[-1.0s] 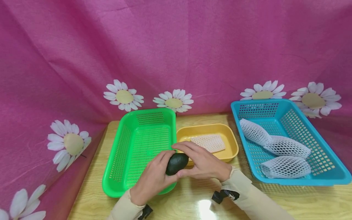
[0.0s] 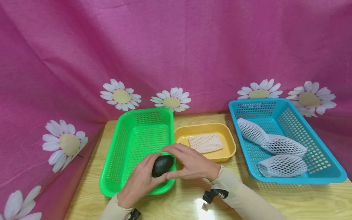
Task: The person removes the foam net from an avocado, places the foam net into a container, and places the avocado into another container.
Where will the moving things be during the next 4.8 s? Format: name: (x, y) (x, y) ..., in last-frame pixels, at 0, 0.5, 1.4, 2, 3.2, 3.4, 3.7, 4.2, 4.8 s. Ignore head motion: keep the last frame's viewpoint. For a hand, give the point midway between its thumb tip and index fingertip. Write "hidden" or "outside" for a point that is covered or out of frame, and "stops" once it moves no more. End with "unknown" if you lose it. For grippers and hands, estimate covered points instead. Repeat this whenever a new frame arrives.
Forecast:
dark green avocado: (162, 166) (156, 166) (145, 161) (140, 159) (136, 165) (136, 166) stops
left hand: (169, 162) (162, 162) (151, 159) (145, 158) (141, 165) (140, 166) (140, 164) (140, 162) (144, 156)
right hand: (166, 161) (160, 163) (154, 166) (152, 167) (153, 167) (153, 168) (155, 167) (156, 165) (162, 163)

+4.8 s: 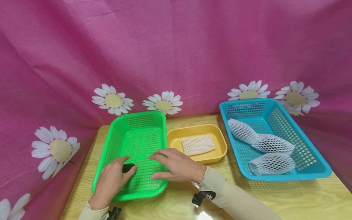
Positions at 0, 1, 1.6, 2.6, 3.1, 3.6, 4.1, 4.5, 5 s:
left hand: (137, 160) (153, 155) (161, 153) (176, 149) (185, 151) (192, 152) (201, 154) (207, 155) (215, 160)
right hand: (154, 165) (169, 156) (180, 150) (200, 139) (211, 140) (223, 140) (235, 141) (240, 145) (249, 150)

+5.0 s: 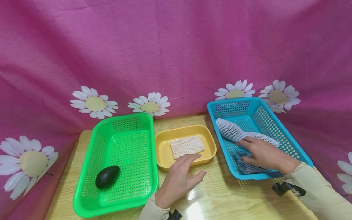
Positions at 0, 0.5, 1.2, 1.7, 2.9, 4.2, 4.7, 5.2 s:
dark green avocado: (256, 167) (256, 167) (255, 162) (253, 162) (249, 161) (246, 162) (245, 166) (242, 169)
white foam net sleeve: (252, 167) (252, 167) (252, 163) (251, 163) (249, 162) (246, 157) (245, 156) (243, 155)
left hand: (205, 162) (211, 161) (219, 164) (226, 166) (229, 165) (223, 164) (219, 164) (215, 165)
right hand: (238, 149) (244, 153) (249, 160) (249, 161) (246, 162) (244, 154) (242, 152) (241, 152)

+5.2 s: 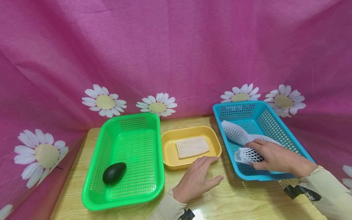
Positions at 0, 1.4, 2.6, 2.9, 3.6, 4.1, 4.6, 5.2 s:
dark green avocado: (252, 155) (245, 150) (217, 165) (213, 168) (206, 174) (204, 179) (202, 181) (201, 184)
white foam net sleeve: (249, 155) (241, 150) (213, 165) (209, 168) (203, 174) (201, 179) (200, 182) (199, 184)
left hand: (221, 165) (210, 167) (200, 169) (199, 170) (197, 175) (199, 178) (196, 180) (193, 183)
right hand: (246, 153) (238, 149) (212, 162) (208, 165) (202, 170) (201, 175) (199, 177) (198, 180)

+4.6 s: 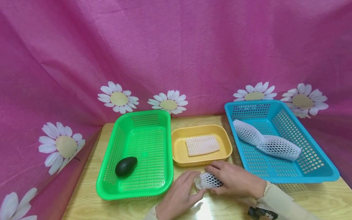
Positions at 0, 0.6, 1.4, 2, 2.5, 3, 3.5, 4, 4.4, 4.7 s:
right hand: (208, 176) (207, 179) (207, 182) (212, 179) (215, 178) (216, 177) (215, 177) (214, 176) stops

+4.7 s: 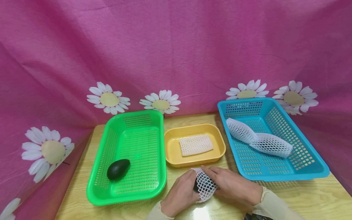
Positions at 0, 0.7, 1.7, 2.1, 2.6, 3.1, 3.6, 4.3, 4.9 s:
dark green avocado: (202, 183) (197, 183) (195, 182) (193, 183) (193, 185) (192, 188) (192, 188) (193, 187) (193, 186)
white foam net sleeve: (205, 185) (203, 184) (202, 181) (203, 180) (203, 182) (202, 184) (201, 184) (204, 177) (207, 169)
left hand: (202, 182) (198, 180) (196, 177) (196, 178) (196, 181) stops
right hand: (208, 174) (208, 172) (213, 176) (213, 175) (214, 175) (211, 175) (210, 175) (212, 165) (216, 159)

